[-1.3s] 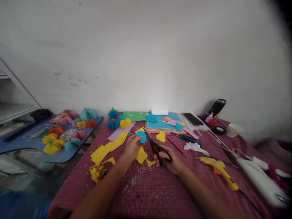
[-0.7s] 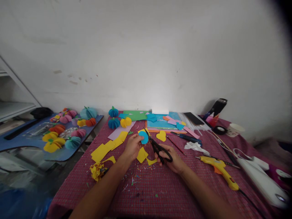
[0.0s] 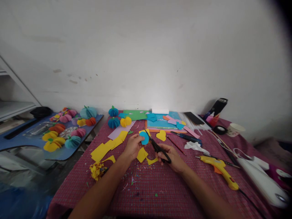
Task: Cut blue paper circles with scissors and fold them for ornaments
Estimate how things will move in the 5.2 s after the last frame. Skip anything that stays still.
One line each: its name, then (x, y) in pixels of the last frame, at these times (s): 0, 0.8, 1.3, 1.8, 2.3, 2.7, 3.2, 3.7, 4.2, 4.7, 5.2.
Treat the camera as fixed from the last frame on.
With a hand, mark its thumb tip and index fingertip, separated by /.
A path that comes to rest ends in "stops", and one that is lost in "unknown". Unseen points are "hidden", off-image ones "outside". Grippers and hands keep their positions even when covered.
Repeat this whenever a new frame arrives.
blue paper circle: (144, 138) (145, 139) (145, 139) (144, 139) (146, 141) (145, 141) (145, 142) (145, 142) (146, 145) stops
yellow paper piece cut into a circle: (146, 131) (146, 132) (146, 132) (145, 132) (145, 133) (145, 134) (145, 135) (145, 135) (146, 137) stops
left hand: (146, 137)/(143, 138) (145, 139)/(143, 139) (145, 139)/(143, 139) (145, 139)/(144, 139) (147, 141)/(145, 140) (147, 141)/(145, 141) (146, 142)/(145, 141) (146, 143)/(144, 143) (147, 145)/(147, 144) stops
right hand: (158, 154)/(155, 149) (159, 154)/(155, 148) (159, 155)/(155, 148) (161, 154)/(156, 149) (162, 153)/(158, 150) (162, 153)/(158, 151) (162, 154)/(157, 150) (163, 155)/(158, 150) stops

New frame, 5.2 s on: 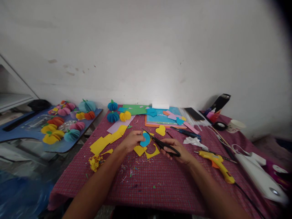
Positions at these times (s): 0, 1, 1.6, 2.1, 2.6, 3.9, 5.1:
black-handled scissors: (162, 144) (162, 145) (163, 146) (164, 146) (165, 147) (170, 145) (158, 143)
blue paper circle: (146, 140) (146, 142) (146, 143) (146, 144) (146, 145) (145, 149) (144, 133)
left hand: (146, 140)/(145, 139) (146, 143)/(146, 142) (146, 144)/(146, 143) (145, 145)/(146, 145) (145, 147)/(147, 145) (145, 150)/(146, 149) (145, 133)/(143, 133)
right hand: (163, 148)/(159, 146) (164, 148)/(160, 147) (165, 149)/(160, 146) (165, 150)/(160, 148) (167, 150)/(161, 147) (173, 150)/(166, 145) (161, 146)/(156, 143)

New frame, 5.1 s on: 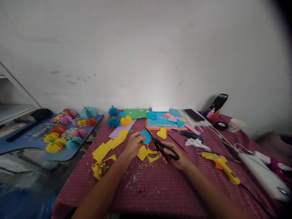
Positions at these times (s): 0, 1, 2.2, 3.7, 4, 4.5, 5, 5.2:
black-handled scissors: (160, 146) (165, 147) (164, 161) stops
blue paper circle: (146, 137) (146, 138) (147, 137) (138, 133) (138, 133) (140, 134) (142, 137) (145, 139)
yellow paper piece cut into a circle: hidden hidden (151, 136) (157, 133) stops
yellow paper square: (142, 153) (142, 153) (142, 153) (137, 151) (136, 152) (137, 153) (147, 150) (152, 147)
left hand: (146, 137)/(144, 137) (146, 139)/(144, 140) (149, 137)/(150, 137) (140, 132)/(140, 132) (140, 132)/(139, 130) (141, 134)/(141, 132) (143, 138)/(144, 133) (143, 139)/(144, 133)
right hand: (163, 149)/(158, 146) (164, 150)/(159, 146) (158, 144)/(157, 144) (139, 160)/(140, 161) (138, 162)/(140, 166) (142, 161)/(143, 164) (150, 146)/(151, 150) (153, 142)/(154, 147)

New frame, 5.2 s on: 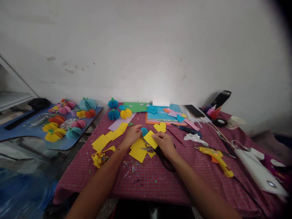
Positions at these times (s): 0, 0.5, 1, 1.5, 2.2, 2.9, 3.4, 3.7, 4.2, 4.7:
blue paper circle: (144, 132) (148, 131) (148, 129) (151, 131) (150, 135) (150, 136) (147, 139) (147, 139) (147, 139) (150, 135)
yellow paper square: (151, 139) (159, 128) (150, 125) (154, 129) (154, 130) (155, 131) (155, 132) (155, 132) (157, 131) (156, 130)
left hand: (142, 132)/(144, 127) (148, 131)/(146, 129) (148, 129)/(145, 129) (151, 131)/(147, 128) (149, 128)/(148, 131) (149, 128)/(149, 130) (151, 130)/(151, 131) (151, 131)/(151, 130) (151, 131)/(150, 128) (149, 131)/(149, 127)
right hand: (153, 135)/(154, 140) (163, 129)/(159, 128) (151, 139)/(148, 136) (155, 132)/(155, 136) (154, 136)/(155, 136) (157, 131)/(157, 137) (157, 134)/(155, 127) (157, 134)/(156, 137) (159, 132)/(161, 136) (156, 134)/(159, 139)

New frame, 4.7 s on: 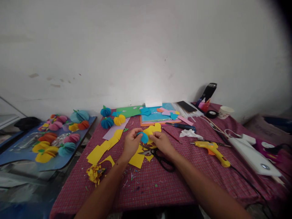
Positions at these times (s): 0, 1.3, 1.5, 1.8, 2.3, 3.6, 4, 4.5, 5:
left hand: (143, 134)/(142, 131) (148, 138)/(145, 139) (148, 138)/(146, 138) (148, 138)/(146, 139) (148, 138)/(146, 138) (147, 136)/(144, 138) stops

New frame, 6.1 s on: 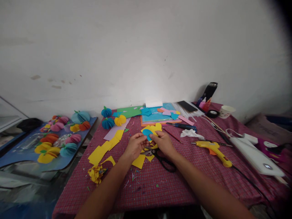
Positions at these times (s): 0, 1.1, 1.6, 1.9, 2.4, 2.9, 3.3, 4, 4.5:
black-handled scissors: (160, 156) (160, 156) (156, 153) (156, 153) (157, 156) (169, 154) (162, 153) (169, 174) (166, 176)
blue paper circle: (147, 134) (147, 135) (139, 130) (138, 130) (135, 129) (133, 128) (140, 129) (145, 147) (145, 149)
yellow paper square: (148, 131) (148, 132) (140, 128) (138, 127) (135, 127) (134, 126) (140, 127) (144, 145) (143, 148)
left hand: (147, 136)/(145, 137) (147, 137)/(147, 137) (140, 132)/(138, 134) (138, 132)/(136, 133) (135, 131)/(135, 131) (134, 129)/(133, 131) (141, 132)/(140, 134) (148, 151)/(147, 155) (147, 153)/(148, 164)
right hand: (150, 135)/(152, 138) (149, 136)/(150, 138) (164, 161)/(161, 155) (166, 162)/(160, 152) (166, 164)/(160, 153) (173, 162)/(164, 147) (170, 161)/(160, 153) (163, 186)/(163, 163) (163, 187)/(159, 168)

